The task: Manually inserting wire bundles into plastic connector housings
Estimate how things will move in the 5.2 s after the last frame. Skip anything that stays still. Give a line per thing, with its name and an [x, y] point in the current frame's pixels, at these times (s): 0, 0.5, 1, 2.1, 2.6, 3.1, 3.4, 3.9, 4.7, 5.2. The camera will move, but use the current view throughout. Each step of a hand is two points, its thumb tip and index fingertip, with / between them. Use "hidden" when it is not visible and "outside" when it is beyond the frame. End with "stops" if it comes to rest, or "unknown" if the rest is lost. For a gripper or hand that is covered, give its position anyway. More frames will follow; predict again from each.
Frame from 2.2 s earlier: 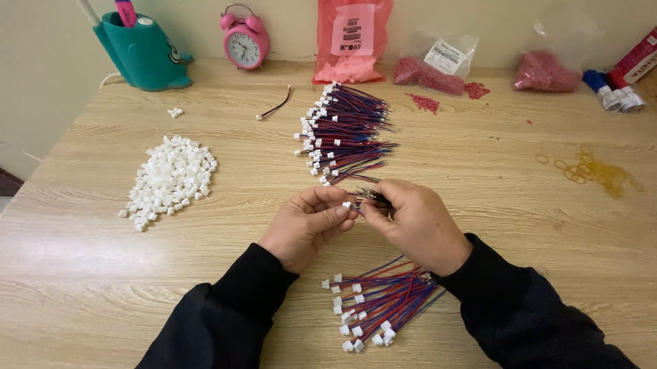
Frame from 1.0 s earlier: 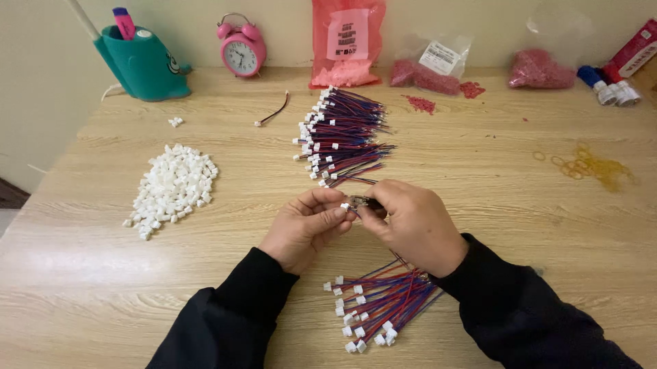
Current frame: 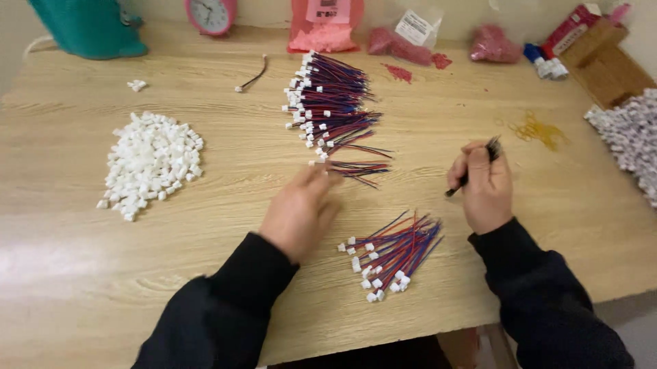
bundle of black wires: [476, 167] [445, 165] [363, 165] [376, 160] [376, 154] [374, 153] [370, 155] [363, 162] [453, 134] [409, 155]
red-blue wires with white connector: [372, 234] [371, 232] [359, 217] [352, 170] [355, 161] [355, 160] [353, 162] [351, 165] [373, 152] [373, 152]
red-blue wires with white connector: hidden hidden [360, 230] [360, 230] [360, 230] [360, 230] [360, 230] [360, 230] [360, 230] [354, 213]
left hand: [335, 205]/[343, 180] [356, 245]/[353, 238] [342, 220]/[344, 213] [338, 175]/[338, 171] [330, 170]/[330, 157] [332, 170]/[330, 158] [334, 170]/[334, 159] [333, 170]/[331, 160] [332, 205]/[332, 186] [335, 208]/[335, 202]
right hand: [478, 147]/[466, 151] [433, 160]/[420, 168] [350, 169]/[352, 175] [358, 166]/[357, 167] [365, 164]/[364, 162] [364, 160]/[366, 158] [358, 164]/[358, 160] [353, 171]/[357, 167] [446, 125]/[430, 129] [393, 158]/[394, 168]

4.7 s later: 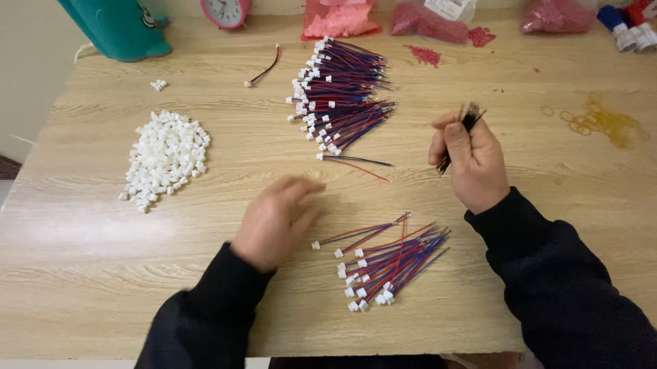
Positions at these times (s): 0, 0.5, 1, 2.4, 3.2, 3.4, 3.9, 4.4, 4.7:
bundle of black wires: [462, 133] [399, 161] [375, 155] [364, 161] [373, 150] [453, 107] [383, 199] [381, 181] [374, 176]
red-blue wires with white connector: [353, 234] [345, 218] [343, 165] [343, 172] [352, 166] [359, 166] [352, 168] stops
red-blue wires with white connector: [370, 236] [370, 236] [370, 236] [370, 236] [370, 236] [370, 236] [367, 239] [355, 193] [354, 184]
left hand: [321, 209]/[323, 189] [323, 212]/[324, 206] [330, 166]/[334, 157] [336, 177]/[332, 164] [335, 170]/[329, 159] [326, 171]/[327, 155] [346, 255]/[344, 249] [343, 193]/[344, 182] [350, 188]/[350, 180]
right hand: [452, 123]/[435, 127] [379, 164]/[382, 174] [358, 163]/[357, 163] [355, 168]/[357, 165] [363, 149]/[358, 155] [434, 109]/[423, 119] [368, 202]/[370, 207] [362, 187]/[365, 192] [359, 181]/[360, 184]

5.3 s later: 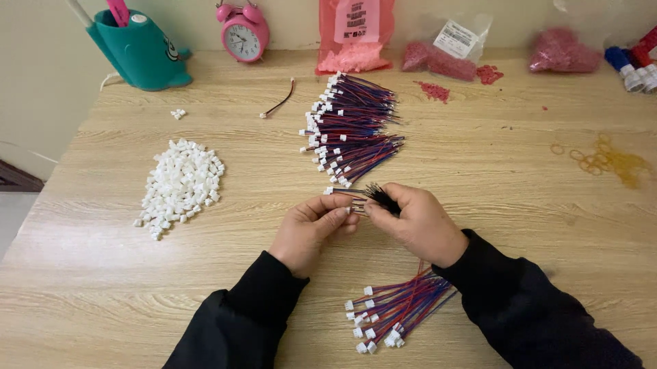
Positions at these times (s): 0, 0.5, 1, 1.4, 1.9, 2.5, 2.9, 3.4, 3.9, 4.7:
bundle of black wires: [384, 199] [381, 201] [380, 204] [374, 208] [461, 165] [413, 259] [410, 219] [383, 209] [387, 204] [387, 206]
red-blue wires with white connector: hidden hidden hidden hidden [400, 282] [391, 284] [387, 235] [361, 216] [361, 213] [365, 212]
left hand: [345, 212]/[350, 204] [345, 212]/[347, 201] [346, 211]/[348, 200] [350, 212]/[351, 201] [339, 212]/[341, 188] [375, 281]/[373, 277] [359, 227]/[362, 213] [362, 215]/[362, 208] [348, 213]/[352, 202] [357, 215]/[353, 203]
right hand: [368, 207]/[368, 206] [369, 209]/[371, 212] [367, 211]/[370, 213] [364, 212]/[367, 214] [443, 165]/[433, 171] [408, 263]/[406, 260] [399, 222]/[400, 226] [369, 214]/[368, 215] [375, 211]/[375, 211] [375, 214]/[380, 216]

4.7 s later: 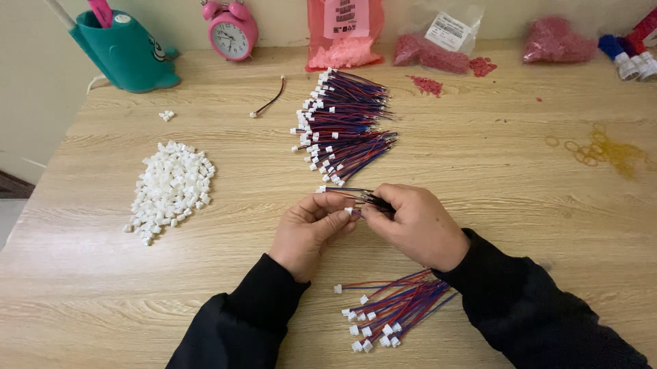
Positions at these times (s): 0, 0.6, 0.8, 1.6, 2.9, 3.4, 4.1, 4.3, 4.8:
bundle of black wires: [380, 203] [379, 206] [379, 204] [403, 210] [383, 208] [381, 210] [377, 211] stops
red-blue wires with white connector: [355, 211] [356, 214] [356, 214] [388, 193] stops
red-blue wires with white connector: [376, 285] [376, 285] [376, 285] [376, 285] [366, 227] [355, 221] stops
left hand: [349, 213]/[346, 201] [350, 215]/[347, 204] [352, 216]/[348, 205] [354, 299]/[348, 271] [350, 220]/[350, 216] [344, 220]/[345, 205] [342, 221]/[340, 207] [343, 221]/[341, 208] [348, 222]/[348, 210]
right hand: [368, 211]/[373, 213] [366, 214]/[373, 216] [366, 211]/[371, 212] [397, 222]/[396, 220] [366, 216]/[361, 212] [364, 217]/[363, 218] [362, 221]/[365, 219] [363, 221]/[369, 218] [359, 218]/[358, 214]

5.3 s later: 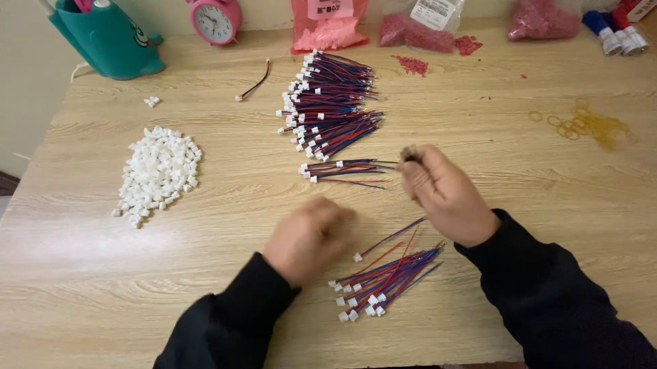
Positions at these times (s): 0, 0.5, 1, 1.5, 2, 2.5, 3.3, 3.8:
bundle of black wires: [413, 159] [386, 196] [368, 201] [368, 187] [359, 187] [360, 192] [392, 154] [383, 261]
red-blue wires with white connector: [389, 239] [372, 229] [345, 205] [342, 197] [339, 194] [340, 197] [358, 187] [353, 198]
left hand: [349, 242]/[354, 216] [352, 235]/[355, 227] [347, 207]/[348, 203] [336, 199]/[341, 196] [332, 197]/[332, 182] [333, 200]/[333, 184] [329, 189]/[329, 177] [312, 229]/[322, 211]
right hand: [405, 162]/[396, 169] [375, 200]/[372, 206] [360, 207]/[357, 208] [357, 193]/[353, 194] [352, 191]/[346, 186] [350, 197]/[351, 191] [385, 158]/[379, 157] [374, 279]/[391, 267]

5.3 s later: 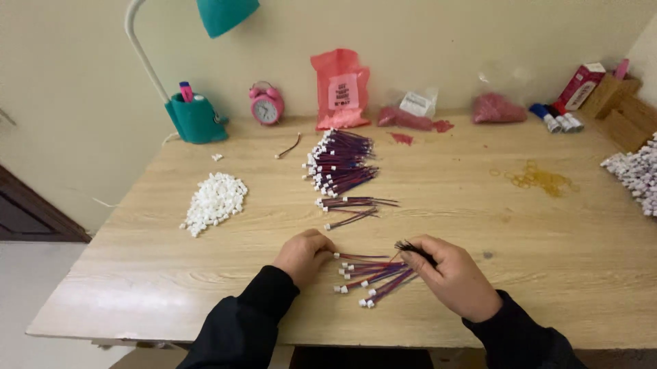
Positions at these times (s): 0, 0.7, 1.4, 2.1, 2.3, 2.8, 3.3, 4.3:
bundle of black wires: [417, 252] [330, 189] [331, 188] [346, 187] [349, 188] [344, 188] stops
red-blue wires with white connector: [361, 256] [336, 241] [326, 202] [337, 202] [333, 200] stops
left hand: [330, 254]/[333, 253] [318, 231]/[321, 224] [324, 199]/[325, 199] [332, 201]/[335, 200] [325, 199]/[331, 195] [317, 197]/[325, 196] stops
right hand: [404, 255]/[398, 253] [323, 194]/[324, 193] [324, 189]/[326, 199] [336, 191]/[336, 192] stops

